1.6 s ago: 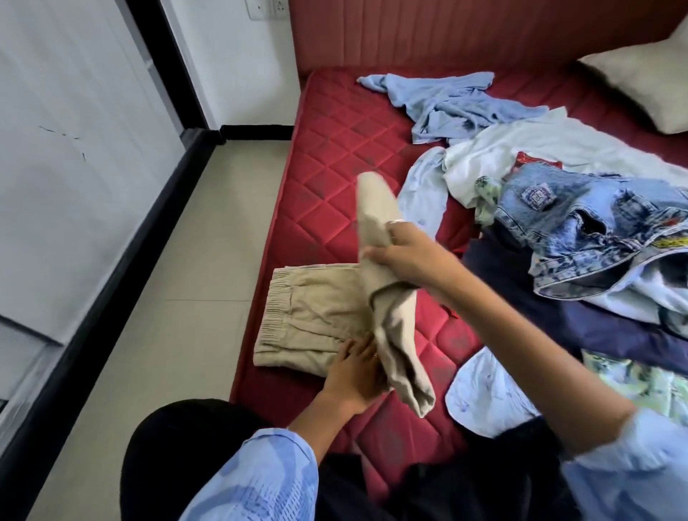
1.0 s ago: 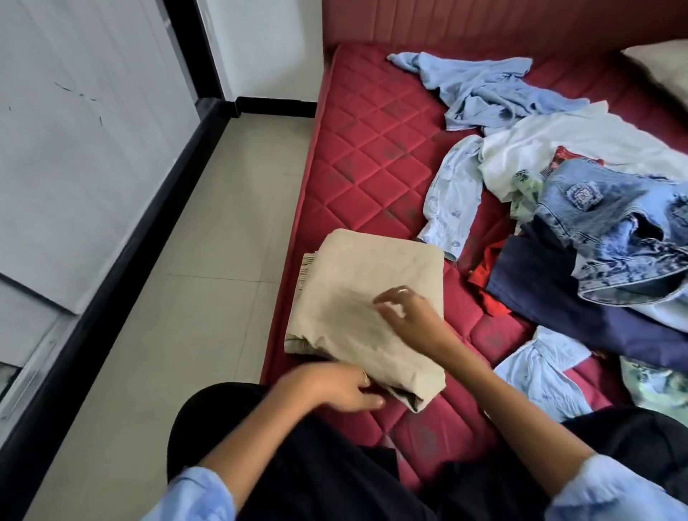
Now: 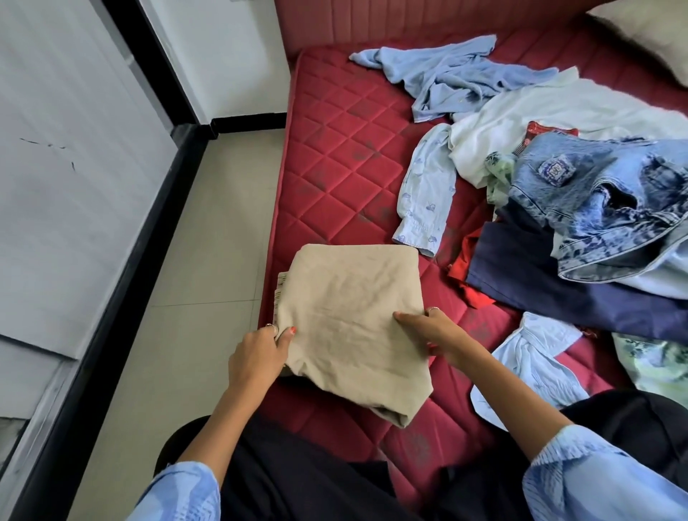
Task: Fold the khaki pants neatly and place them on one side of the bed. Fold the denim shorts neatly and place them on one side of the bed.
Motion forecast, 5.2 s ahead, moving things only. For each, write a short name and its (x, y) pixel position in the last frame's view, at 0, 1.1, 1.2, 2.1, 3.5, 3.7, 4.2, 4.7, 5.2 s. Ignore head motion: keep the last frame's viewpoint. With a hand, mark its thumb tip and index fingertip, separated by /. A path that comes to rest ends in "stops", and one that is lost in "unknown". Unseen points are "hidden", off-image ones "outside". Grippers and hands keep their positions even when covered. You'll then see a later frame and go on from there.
khaki pants: (353, 324) (362, 333) (365, 339) outside outside stops
denim shorts: (604, 202) (604, 202) (604, 202) (604, 202) (604, 202) (604, 202) (620, 196) (648, 197) (671, 267)
right hand: (393, 313)/(411, 318) (356, 493)/(344, 408) (384, 507)/(382, 417) outside outside outside outside outside outside

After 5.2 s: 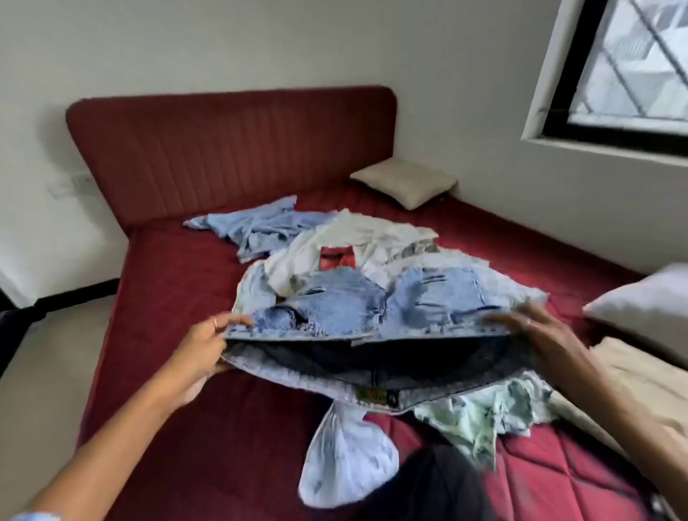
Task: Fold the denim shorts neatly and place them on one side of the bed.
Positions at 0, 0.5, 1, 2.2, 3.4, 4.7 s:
denim shorts: (376, 328) (377, 411) (364, 376) (326, 272) (245, 450) (248, 406)
left hand: (221, 354)/(253, 323) (233, 491)/(236, 493) (340, 310)/(346, 287) (232, 155)/(177, 137) outside (208, 424)/(203, 427)
right hand: (513, 334)/(478, 317) (529, 517)/(515, 460) (388, 303)/(361, 282) (298, 116)/(275, 112) (239, 418)/(211, 414) (268, 431)/(244, 410)

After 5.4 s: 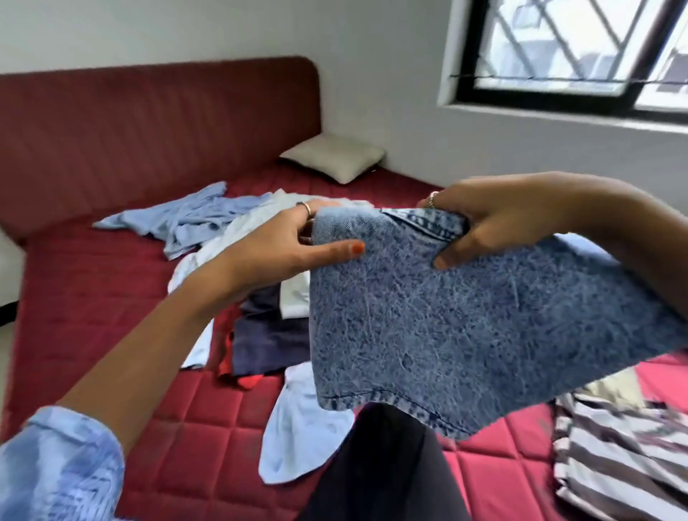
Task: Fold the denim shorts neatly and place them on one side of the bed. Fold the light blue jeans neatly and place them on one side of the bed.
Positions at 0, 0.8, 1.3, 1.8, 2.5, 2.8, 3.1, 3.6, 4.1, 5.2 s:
denim shorts: (462, 312) (564, 312) (529, 306) stops
light blue jeans: (366, 263) (366, 263) (366, 263) (374, 260) (369, 254) (349, 254) (341, 195) (221, 315) (220, 478) (298, 445)
left hand: (353, 251)/(353, 225) (467, 294)/(448, 278) (383, 323)/(370, 322) (318, 299)/(317, 301) (261, 312)/(264, 316) (269, 321)/(268, 321) (294, 324)/(254, 304) (16, 402)/(29, 404) (32, 509)/outside (325, 364)/(296, 358)
right hand: (433, 269)/(422, 251) (552, 360)/(537, 332) (519, 333)/(523, 331) (389, 287)/(390, 282) (387, 257)/(390, 258) (377, 206)/(374, 201) (326, 38)/(317, 37) (188, 55)/(176, 41) outside (384, 448)/(345, 431)

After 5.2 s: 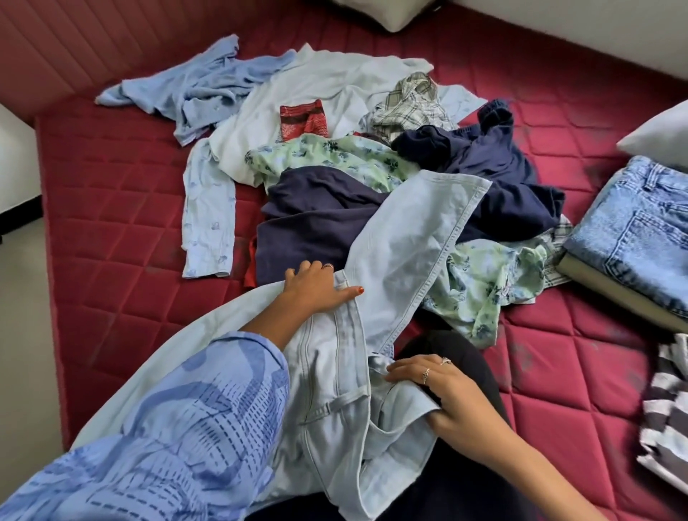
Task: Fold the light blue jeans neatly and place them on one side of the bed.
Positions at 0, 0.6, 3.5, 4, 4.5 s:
light blue jeans: (328, 376) (279, 442) hidden hidden hidden
left hand: (359, 287)/(325, 276) (181, 336)/(206, 324) unknown
right hand: (429, 407)/(382, 380) (465, 402)/(424, 380) unknown

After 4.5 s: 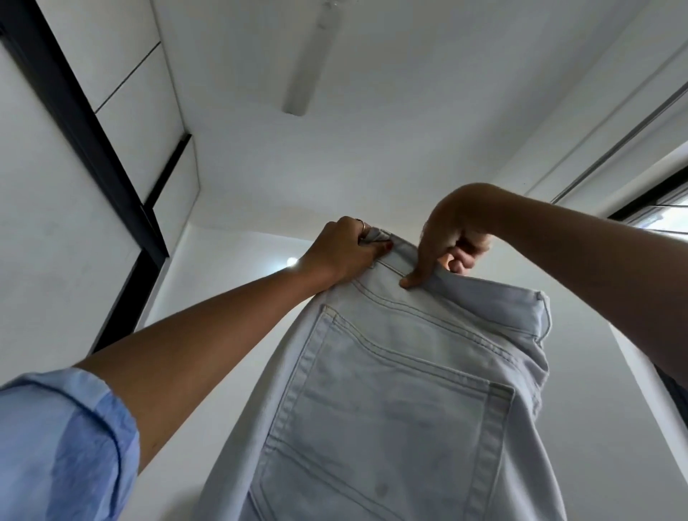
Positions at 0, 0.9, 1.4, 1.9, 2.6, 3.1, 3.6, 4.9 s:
light blue jeans: (392, 397) (439, 373) (306, 417) (362, 443) (362, 437) (354, 463) (415, 483) outside
left hand: (385, 241)/(364, 258) (355, 297)/(326, 300) (220, 395)/(207, 421) (320, 474)/(320, 499) (273, 448)/(258, 441) (225, 486)/(219, 479) outside outside
right hand: (411, 293)/(431, 279) (373, 199)/(369, 196) (355, 238)/(358, 231) (352, 248)/(352, 243) (395, 211)/(394, 203) (425, 207)/(425, 199) (394, 203)/(391, 190) outside

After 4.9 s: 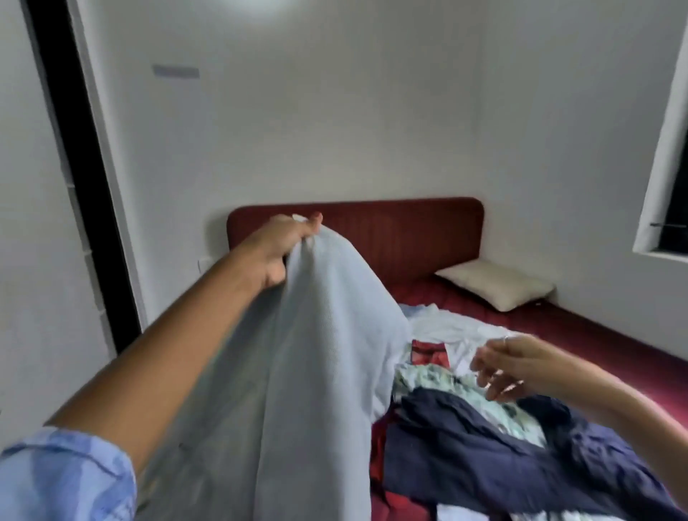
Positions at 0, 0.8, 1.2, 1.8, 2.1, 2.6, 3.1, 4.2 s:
light blue jeans: (306, 376) (363, 365) (348, 370) (349, 345) (342, 366) (354, 376) (340, 424) outside
left hand: (325, 219)/(323, 233) (345, 211)/(344, 224) (326, 222)/(327, 226) (278, 216)/(263, 213) (267, 248)/(262, 234) (242, 223)/(226, 205) (274, 288)/(270, 282) outside
right hand: (484, 367)/(476, 376) (424, 328)/(413, 329) (433, 281)/(414, 290) (400, 238)/(409, 236) (415, 237)/(415, 235) (432, 228)/(465, 242) (373, 280)/(389, 283) outside

